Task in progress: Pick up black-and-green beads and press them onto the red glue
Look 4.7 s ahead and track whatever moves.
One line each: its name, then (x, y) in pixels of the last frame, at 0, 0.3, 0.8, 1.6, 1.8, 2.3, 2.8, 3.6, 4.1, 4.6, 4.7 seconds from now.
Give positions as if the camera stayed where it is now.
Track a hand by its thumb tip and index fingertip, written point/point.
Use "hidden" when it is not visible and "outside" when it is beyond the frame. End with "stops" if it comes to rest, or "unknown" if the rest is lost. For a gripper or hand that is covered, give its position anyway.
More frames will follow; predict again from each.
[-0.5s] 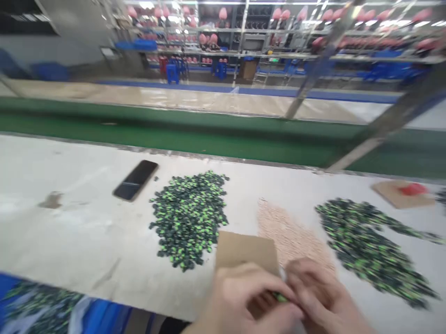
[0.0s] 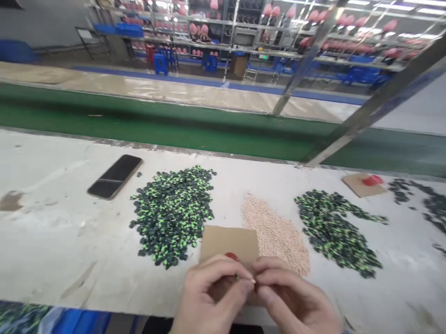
black-and-green bead: (247, 284) (238, 283) (235, 286) (232, 290) (217, 270) (218, 267) (243, 288) (248, 299) (267, 280) hidden hidden
tiny pale pink piece: (254, 280) (255, 288) (248, 287) (256, 292) (251, 276) (244, 272) (262, 292) hidden hidden hidden hidden
left hand: (254, 279)/(259, 285) (261, 292)/(254, 296) (259, 284)/(248, 299) (239, 290)/(243, 293) (214, 272)/(224, 267) (215, 269)/(225, 268) (242, 286)/(243, 287) (249, 296)/(247, 299) (242, 272)/(240, 269) (206, 201)/(213, 206) (204, 200)/(209, 206)
right hand: (261, 288)/(257, 289) (259, 291)/(257, 295) (251, 290)/(250, 290) (259, 287)/(256, 297) (257, 277)/(251, 284) (249, 274)/(240, 277) (262, 290)/(260, 294) (252, 297)/(249, 309) (274, 285)/(269, 281) (316, 236)/(311, 231) (291, 234)/(284, 225)

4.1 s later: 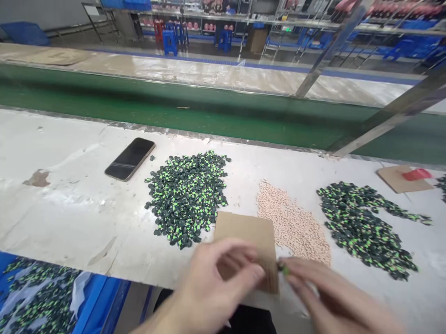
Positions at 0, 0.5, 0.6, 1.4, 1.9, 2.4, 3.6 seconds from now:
black-and-green bead: hidden hidden hidden (235, 211) hidden hidden (250, 264)
tiny pale pink piece: hidden hidden hidden (315, 241) (298, 261) (277, 287) (276, 268)
left hand: (257, 259)/(253, 255) (217, 187)/(223, 191) (215, 185)/(220, 192) (237, 212)/(238, 197) (276, 263)/(294, 272) (284, 293)/(275, 304) (250, 268)/(252, 263)
right hand: (290, 274)/(285, 270) (337, 228)/(330, 222) (308, 224)/(300, 215) (314, 236)/(306, 235) (291, 271)/(297, 265) (276, 283)/(275, 296) (276, 266)/(274, 272)

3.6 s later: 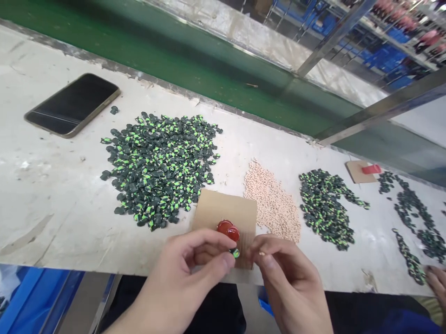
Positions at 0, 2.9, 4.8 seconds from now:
left hand: (235, 257)/(239, 252) (160, 183)/(165, 178) (227, 259)/(241, 262)
right hand: (262, 252)/(260, 259) (277, 210)/(276, 211) (255, 259)/(253, 269)

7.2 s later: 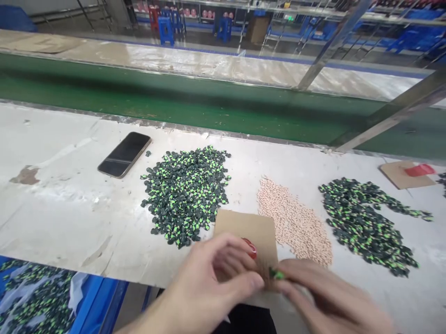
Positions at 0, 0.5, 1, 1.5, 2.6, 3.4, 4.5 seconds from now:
black-and-green bead: hidden hidden (203, 220) hidden hidden (232, 255) (266, 288)
tiny pale pink piece: hidden hidden hidden (306, 279) (280, 285) (260, 259) (280, 293)
left hand: (256, 268)/(248, 258) (202, 209)/(202, 210) (204, 218)/(206, 217) (282, 275)/(303, 285) (291, 288)/(276, 294) (234, 258)/(240, 255) (267, 277)/(268, 290)
right hand: (279, 277)/(277, 272) (350, 228)/(344, 221) (301, 222)/(289, 224) (310, 280)/(305, 283) (276, 287)/(278, 292) (267, 261)/(258, 264) (279, 291)/(277, 294)

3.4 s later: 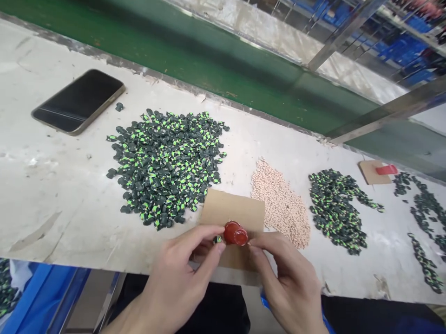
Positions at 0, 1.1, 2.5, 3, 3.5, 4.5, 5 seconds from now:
black-and-green bead: (219, 239) (263, 284) (274, 250) hidden hidden hidden hidden
tiny pale pink piece: (248, 244) (276, 287) hidden hidden hidden hidden hidden
left hand: (221, 243)/(227, 240) (266, 272)/(263, 284) (234, 233)/(228, 227) (193, 181)/(193, 186) (217, 186)/(204, 186) (317, 272)/(296, 283) (272, 264)/(264, 289)
right hand: (255, 246)/(246, 250) (270, 281)/(278, 292) (299, 244)/(294, 243) (315, 215)/(307, 208) (293, 203)/(278, 203) (294, 265)/(315, 272) (276, 270)/(277, 279)

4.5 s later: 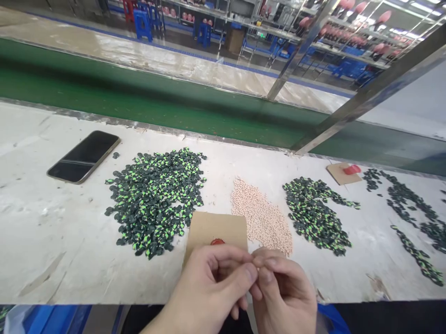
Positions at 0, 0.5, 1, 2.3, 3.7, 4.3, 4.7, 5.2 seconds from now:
black-and-green bead: hidden hidden hidden (234, 280) (252, 268) hidden hidden hidden
tiny pale pink piece: hidden (242, 274) (239, 272) (251, 280) hidden hidden hidden hidden
left hand: (268, 268)/(261, 283) (238, 268)/(233, 292) (214, 268)/(222, 279) (232, 273)/(233, 276) (219, 253)/(217, 248) (179, 199)/(183, 204) (172, 218)/(192, 218) (177, 212)/(189, 214)
right hand: (259, 268)/(268, 269) (244, 275)/(240, 280) (241, 269)/(238, 280) (249, 279)/(250, 282) (263, 260)/(261, 256) (274, 219)/(269, 213) (266, 214)/(255, 219) (266, 230)/(264, 232)

